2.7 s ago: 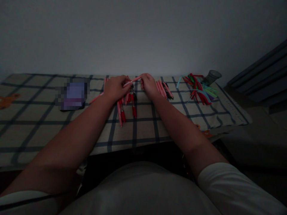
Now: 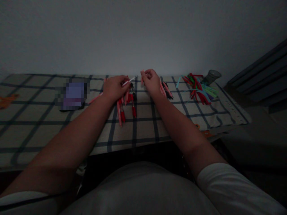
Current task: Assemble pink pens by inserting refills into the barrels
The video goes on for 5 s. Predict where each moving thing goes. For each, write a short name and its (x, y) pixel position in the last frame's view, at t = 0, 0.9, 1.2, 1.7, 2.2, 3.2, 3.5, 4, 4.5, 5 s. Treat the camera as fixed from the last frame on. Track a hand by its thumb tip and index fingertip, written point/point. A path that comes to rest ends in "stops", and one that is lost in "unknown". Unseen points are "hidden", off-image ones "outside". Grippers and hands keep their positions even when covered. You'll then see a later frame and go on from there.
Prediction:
pink pen tip section: (143, 78) (141, 86) stops
right hand: (139, 68)/(143, 75) (137, 86)/(139, 83) (138, 86)/(139, 83) (142, 85)/(140, 83) (141, 85)/(141, 85) (134, 76)/(135, 79) (134, 76)/(135, 79) (134, 72)/(136, 79) (139, 68)/(142, 76) (140, 70)/(144, 76)

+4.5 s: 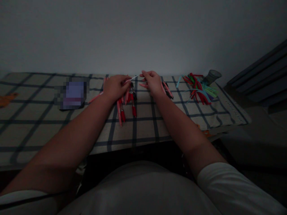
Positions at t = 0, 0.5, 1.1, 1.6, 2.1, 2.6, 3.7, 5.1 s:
white pen refill: (134, 78) (133, 78) (133, 78) (133, 78) (133, 78) (133, 78) (134, 78) (140, 75)
right hand: (140, 67)/(142, 76) (140, 69)/(144, 76) (140, 80)/(138, 82) (141, 87)/(138, 84) (143, 85)/(137, 84) (143, 84)/(138, 84) (132, 73)/(135, 77) (146, 62)/(146, 69)

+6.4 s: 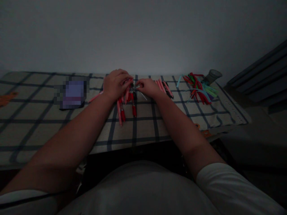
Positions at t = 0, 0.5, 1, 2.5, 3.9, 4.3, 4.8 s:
white pen refill: (142, 93) (141, 93) (141, 93) (141, 93) (137, 80) (137, 75) (139, 75)
left hand: (130, 81)/(132, 80) (131, 81)/(132, 81) (131, 80)/(132, 81) (131, 80)/(131, 81) (128, 78)/(131, 72) (129, 81)/(132, 77) (130, 80)/(132, 79)
right hand: (139, 89)/(135, 86) (139, 89)/(136, 88) (139, 89)/(136, 88) (138, 88)/(138, 88) (136, 75)/(136, 73) (138, 67)/(141, 71) (141, 65)/(143, 72)

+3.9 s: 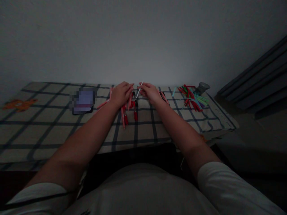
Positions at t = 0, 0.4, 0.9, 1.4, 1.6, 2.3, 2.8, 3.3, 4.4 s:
left hand: (132, 89)/(134, 84) (132, 91)/(135, 88) (133, 90)/(134, 89) (134, 90)/(134, 90) stops
right hand: (139, 86)/(139, 84) (141, 80)/(143, 83) (143, 79)/(144, 84) (136, 85)/(138, 87) (136, 87)/(137, 88) (137, 87)/(137, 88) (135, 88)/(137, 90) stops

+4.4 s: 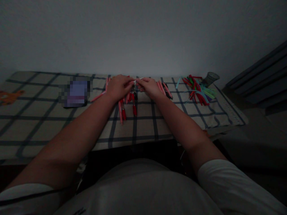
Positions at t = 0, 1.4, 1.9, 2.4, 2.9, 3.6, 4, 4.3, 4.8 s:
right hand: (133, 78)/(136, 83) (145, 88)/(144, 90) (145, 88)/(144, 90) (143, 84)/(142, 84) (145, 81)/(141, 77) (144, 82)/(140, 80) stops

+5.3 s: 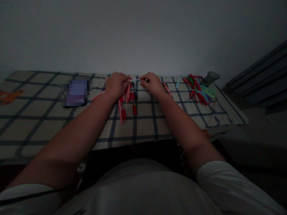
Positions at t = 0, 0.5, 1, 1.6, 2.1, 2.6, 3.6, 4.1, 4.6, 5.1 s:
pink pen tip section: (143, 85) (143, 85) (143, 85) (143, 85) (143, 85) (143, 85) (143, 85) (143, 86) (144, 82) (145, 77)
right hand: (142, 82)/(139, 81) (142, 82)/(139, 82) (141, 82)/(139, 82) (140, 83)/(137, 83) (140, 83)/(136, 82) (141, 83)/(137, 80) (144, 86)/(141, 86) (141, 85)/(144, 89) (141, 82)/(141, 83) (145, 73)/(143, 76)

